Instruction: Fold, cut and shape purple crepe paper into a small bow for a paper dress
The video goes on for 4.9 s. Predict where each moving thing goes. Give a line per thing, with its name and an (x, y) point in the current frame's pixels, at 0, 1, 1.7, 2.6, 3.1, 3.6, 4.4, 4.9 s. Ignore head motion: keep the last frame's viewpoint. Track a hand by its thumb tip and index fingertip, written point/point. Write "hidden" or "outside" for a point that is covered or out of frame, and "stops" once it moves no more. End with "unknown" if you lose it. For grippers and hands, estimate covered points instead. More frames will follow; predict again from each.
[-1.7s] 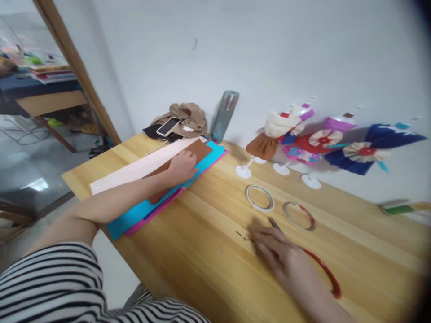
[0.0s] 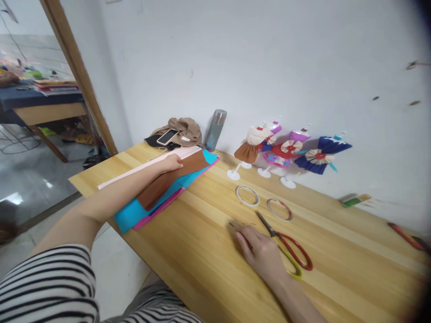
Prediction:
brown crepe paper: (172, 177) (175, 177) (288, 220) (279, 226) (274, 236) (254, 232) (269, 240) (271, 235)
left hand: (187, 166)/(184, 165) (192, 165)/(193, 166) (285, 182)/(276, 176) (314, 208)/(309, 200) (290, 209)/(297, 214) (273, 209)/(279, 215) (291, 214)/(292, 224) (303, 220)/(317, 194)
right hand: (239, 233)/(237, 239) (242, 230)/(239, 233) (295, 195)/(292, 194) (285, 206)/(287, 180) (338, 206)/(338, 214) (319, 195)/(317, 210) (323, 199)/(326, 189) (331, 199)/(337, 200)

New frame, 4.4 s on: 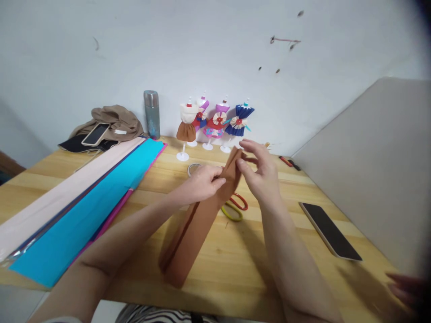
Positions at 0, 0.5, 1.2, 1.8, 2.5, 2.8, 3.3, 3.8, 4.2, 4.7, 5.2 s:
brown crepe paper: (204, 214) (203, 209) (206, 202) (205, 196) (207, 194) (209, 195) (211, 190) (220, 193) (216, 197) (212, 189) (210, 198)
left hand: (223, 179)/(225, 187) (230, 181)/(235, 156) (230, 179)/(223, 173) (218, 172)/(217, 172) (218, 170)/(220, 178) (221, 181)/(220, 187) (219, 173)/(215, 181) (224, 177)/(221, 184) (228, 184)/(216, 188) (224, 174)/(214, 176) (228, 171)/(219, 179)
right hand: (238, 159)/(239, 150) (243, 157)/(246, 156) (254, 154)/(256, 155) (245, 168)/(245, 152) (246, 163)/(249, 159) (248, 162)/(250, 160) (251, 162)/(256, 159) (262, 160)/(264, 163) (255, 160)/(262, 161) (263, 149)/(243, 150) (233, 159)/(233, 160)

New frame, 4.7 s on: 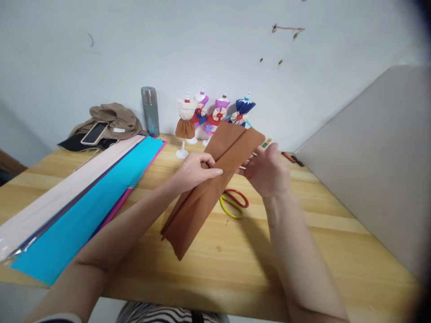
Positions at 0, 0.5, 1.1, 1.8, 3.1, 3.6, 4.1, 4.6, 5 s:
brown crepe paper: (210, 187) (209, 196) (211, 195) (211, 193) (200, 189) (196, 177) (207, 185) (210, 191) (211, 190)
scissors with red and yellow handles: (232, 202) (232, 202) (232, 202) (232, 202) (232, 202) (228, 200) (252, 199) (234, 181) (239, 167)
left hand: (223, 171)/(212, 173) (227, 168)/(218, 176) (226, 171)/(216, 175) (226, 171)/(216, 173) (216, 180)/(203, 180) (209, 157)/(200, 163) (218, 161)/(207, 168) (220, 161)/(211, 171) (221, 165)/(212, 173)
right hand: (262, 144)/(242, 146) (232, 156)/(232, 156) (229, 159)/(231, 160) (229, 158)/(231, 161) (256, 148)/(259, 148) (234, 206)/(227, 193) (245, 193)/(237, 189) (229, 173)/(227, 167) (228, 162)/(235, 156)

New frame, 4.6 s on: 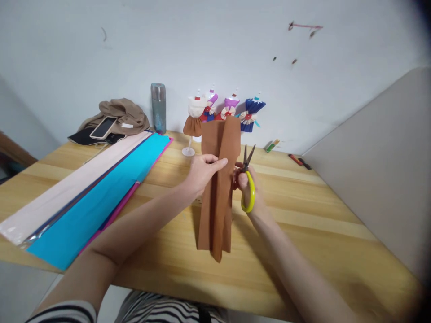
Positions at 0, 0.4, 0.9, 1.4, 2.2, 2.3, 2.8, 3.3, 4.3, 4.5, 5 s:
brown crepe paper: (218, 188) (220, 188) (221, 188) (219, 191) (208, 182) (204, 183) (206, 177) (214, 186) stops
scissors with red and yellow handles: (246, 179) (253, 165) (256, 164) (257, 163) (256, 172) (253, 173) (238, 177) stops
left hand: (230, 159)/(221, 168) (231, 164)/(222, 171) (235, 159)/(227, 170) (230, 163)/(225, 170) (224, 157)/(213, 165) (221, 157)/(210, 165) (216, 150)/(214, 159) (220, 156)/(219, 167) stops
right hand: (239, 171)/(236, 165) (238, 160)/(245, 154) (237, 161)/(245, 154) (239, 159)/(248, 152) (244, 168)/(238, 165) (241, 172)/(235, 167) (230, 170)/(225, 174) (231, 168)/(230, 181) (228, 168)/(229, 183) stops

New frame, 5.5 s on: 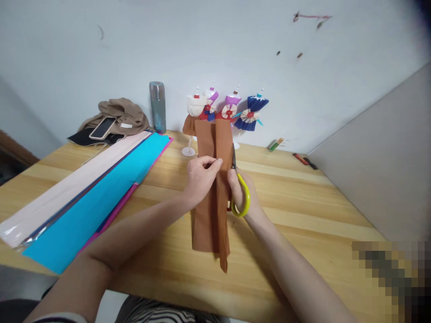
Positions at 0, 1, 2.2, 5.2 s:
brown crepe paper: (215, 190) (217, 193) (218, 195) (165, 218)
scissors with red and yellow handles: (236, 182) (246, 181) hidden (232, 257)
left hand: (221, 160)/(221, 169) (226, 163)/(225, 173) (228, 166)/(224, 175) (196, 196)/(191, 198)
right hand: (227, 168)/(229, 183) (238, 165)/(231, 179) unknown

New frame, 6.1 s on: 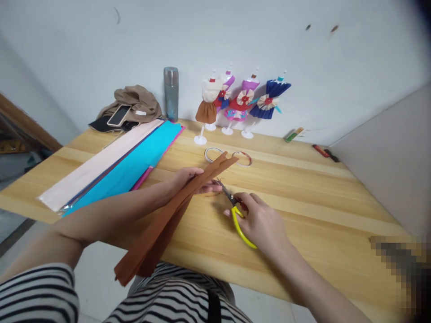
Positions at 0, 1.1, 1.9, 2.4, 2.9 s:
brown crepe paper: (175, 213) (182, 177) (178, 176) (180, 181) (190, 180)
scissors with red and yellow handles: (236, 209) (282, 199) stops
left hand: (206, 173)/(219, 176) (194, 124)/(205, 125) (186, 123)/(199, 121) (196, 126)/(210, 128) (209, 141)/(222, 152)
right hand: (228, 207)/(234, 199) (236, 202)/(233, 204) (230, 169)/(223, 166) (223, 184)/(211, 183) (240, 189)/(234, 181)

